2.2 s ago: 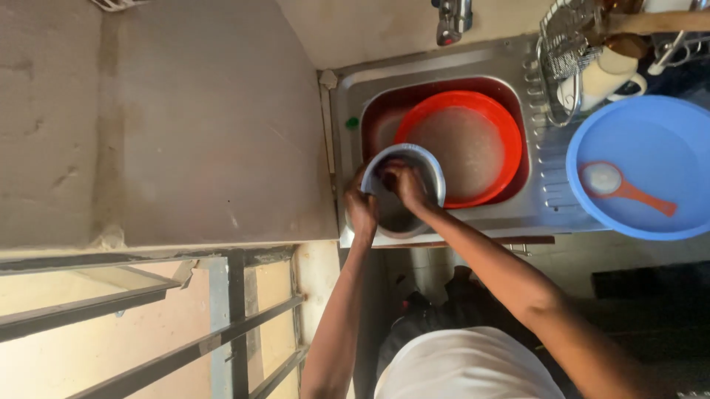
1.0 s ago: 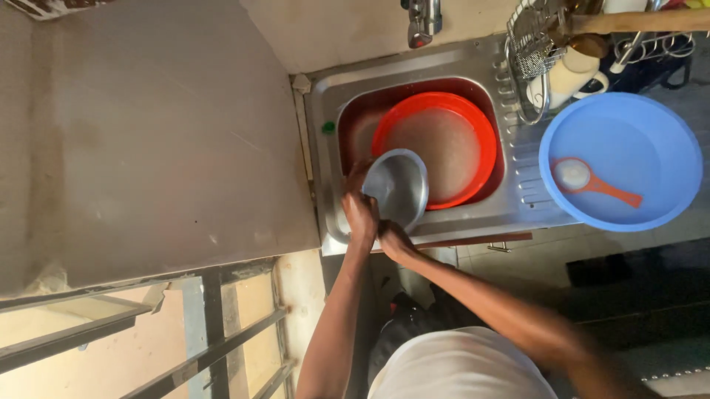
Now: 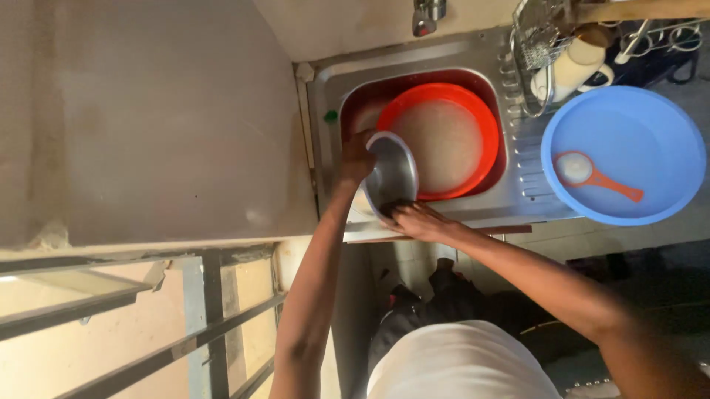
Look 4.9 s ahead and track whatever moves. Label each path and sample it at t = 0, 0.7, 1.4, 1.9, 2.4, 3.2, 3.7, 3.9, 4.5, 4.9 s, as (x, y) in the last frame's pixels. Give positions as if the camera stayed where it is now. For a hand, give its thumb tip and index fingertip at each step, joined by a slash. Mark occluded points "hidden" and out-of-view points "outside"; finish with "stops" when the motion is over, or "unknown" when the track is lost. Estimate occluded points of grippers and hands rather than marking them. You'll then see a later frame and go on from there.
silver metal pot: (388, 178) (389, 180) (387, 180) (382, 177) (378, 180) (376, 181) (375, 178) (369, 176) (373, 186) (375, 179)
dark blue scouring pad: (392, 208) hidden hidden (380, 201) (375, 206) (353, 206) (358, 170) (356, 154) (356, 210) (408, 178)
left hand: (369, 158)/(378, 135) (370, 164)/(373, 151) (369, 164)/(379, 142) (365, 150)/(373, 136) (362, 160)/(367, 140) (341, 166)/(354, 146) (341, 166)/(354, 146) (341, 169)/(350, 146) (346, 177)/(349, 154) (340, 180)/(337, 156)
right hand: (384, 228)/(390, 221) (367, 214)/(367, 218) (366, 211)/(359, 205) (377, 231)/(385, 222) (375, 212)/(373, 218) (351, 194)/(346, 200) (348, 176)/(351, 175) (356, 163)/(355, 158) (359, 217)/(358, 217) (400, 192)/(399, 186)

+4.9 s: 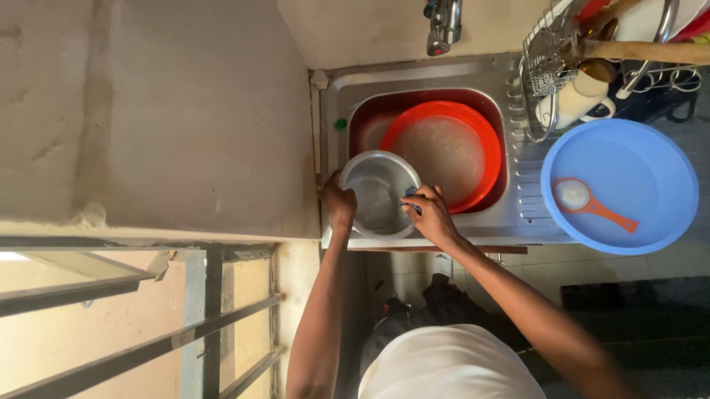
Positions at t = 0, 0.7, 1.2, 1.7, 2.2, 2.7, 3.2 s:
silver metal pot: (379, 195) (382, 205) (389, 203) (396, 210) (390, 203) (392, 198) (390, 190)
dark blue scouring pad: (412, 196) (409, 194) (400, 174) (380, 171) (391, 165) (401, 161) (416, 165)
left hand: (346, 193)/(345, 170) (348, 204)/(350, 179) (354, 197)/(356, 176) (371, 188)/(378, 166) (368, 183)/(375, 155) (365, 189)/(375, 164) (359, 188)/(369, 162)
right hand: (403, 209)/(402, 204) (398, 193)/(406, 164) (395, 165)/(393, 150) (381, 177)/(364, 148) (387, 175)/(382, 148) (393, 171)/(389, 140) (396, 166)/(407, 153)

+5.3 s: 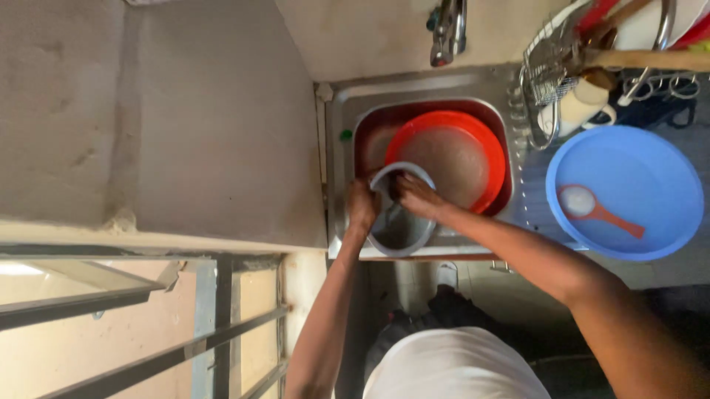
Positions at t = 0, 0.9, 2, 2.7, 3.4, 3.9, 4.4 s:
silver metal pot: (402, 209) (411, 193) (394, 194) (407, 203) (442, 145) (431, 148) (397, 198)
dark blue scouring pad: (395, 185) hidden (395, 229) (391, 229) hidden hidden (424, 171)
left hand: (381, 191)/(379, 181) (395, 177)/(393, 169) (384, 166)/(382, 149) (391, 178)/(397, 160) (402, 131)/(397, 121) (390, 152)/(394, 148) (359, 193)/(363, 193)
right hand: (395, 201)/(391, 195) (376, 229)/(379, 224) (390, 241)/(393, 236) (396, 217)/(389, 218) (454, 99)/(446, 104) (457, 114)/(448, 116) (427, 169)/(423, 163)

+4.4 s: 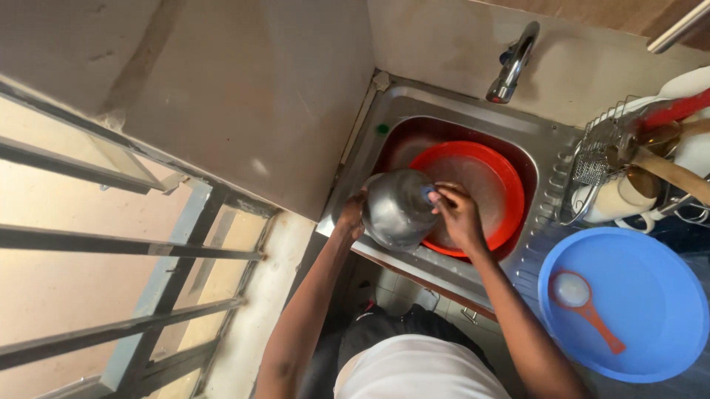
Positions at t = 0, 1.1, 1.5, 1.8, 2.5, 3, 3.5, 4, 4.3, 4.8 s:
silver metal pot: (399, 208) (375, 205) (373, 199) (356, 199) (355, 204) (365, 205) (370, 205) (369, 203) (370, 203) (363, 197)
dark blue scouring pad: (428, 195) (368, 202) (387, 181) (386, 182) (374, 184) (366, 191) (363, 200) (355, 195) (351, 197) (351, 178)
left hand: (366, 188)/(372, 189) (391, 215)/(369, 175) (392, 215)/(366, 173) (383, 203)/(339, 179) (391, 217)/(394, 210) (400, 227)/(405, 229) (402, 229)/(407, 229) (402, 228)/(406, 228) (405, 229)/(411, 228) (401, 226)/(407, 216)
right hand: (431, 195)/(431, 188) (372, 206)/(367, 200) (380, 186)/(382, 175) (377, 181)/(383, 173) (365, 190)/(369, 181) (360, 199)/(360, 191) (358, 200)/(358, 195) (356, 195)/(357, 191) (352, 198)/(355, 196) (354, 190)/(356, 186)

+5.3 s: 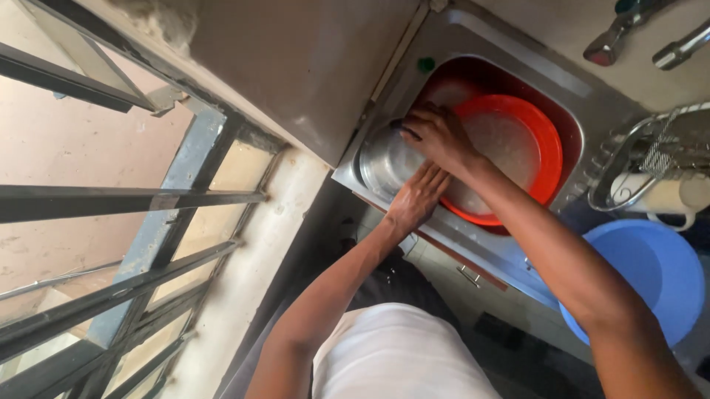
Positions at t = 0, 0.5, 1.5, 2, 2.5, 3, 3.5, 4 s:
silver metal pot: (396, 161) (400, 164) (401, 155) (409, 154) (407, 154) (408, 158) stops
dark blue scouring pad: (402, 127) (424, 136) (410, 139) (421, 137) (415, 153) (411, 143) (453, 156) (445, 151)
left hand: (438, 196)/(449, 180) (435, 184)/(392, 134) (425, 180)/(391, 123) (424, 177)/(385, 126) (425, 174)/(385, 129) (425, 176)/(387, 131) (425, 176)/(402, 122) (432, 198)/(437, 123)
right hand: (396, 136)/(400, 130) (427, 146)/(425, 134) (410, 152)/(408, 144) (415, 143)/(416, 130) (410, 151)/(414, 133) (403, 155)/(414, 132) (440, 161)/(454, 146) (436, 159)/(450, 128)

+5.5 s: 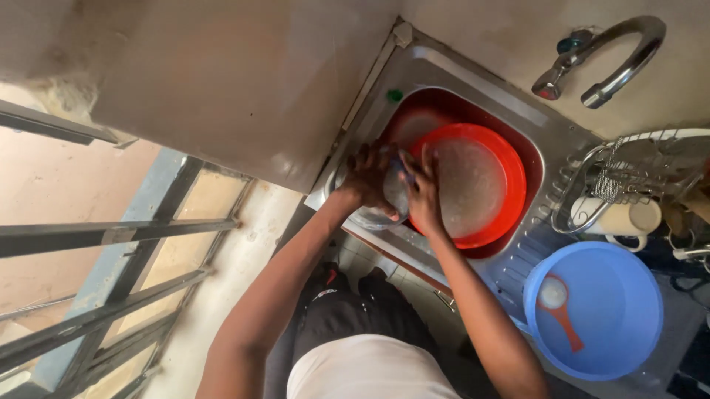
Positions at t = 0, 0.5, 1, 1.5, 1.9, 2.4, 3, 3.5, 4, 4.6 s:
dark blue scouring pad: (401, 167) (406, 161) (406, 196) (406, 151) (404, 148) (396, 196) (392, 152) (411, 182) (408, 149) (391, 185)
left hand: (400, 221)/(392, 145) (399, 219)/(388, 146) (397, 215)/(389, 142) (397, 219)/(389, 146) (395, 215)/(386, 143) (394, 212)/(384, 141) (394, 210)/(379, 143) (393, 211)/(379, 143) (392, 212)/(377, 143) (391, 209)/(373, 148)
right hand: (401, 176)/(402, 158) (400, 170)/(402, 162) (400, 193)/(409, 191) (404, 160)/(415, 162) (399, 158)/(408, 164) (389, 193)/(397, 193) (383, 161)/(396, 158) (402, 184)/(413, 181) (401, 156)/(412, 156) (387, 183)/(396, 182)

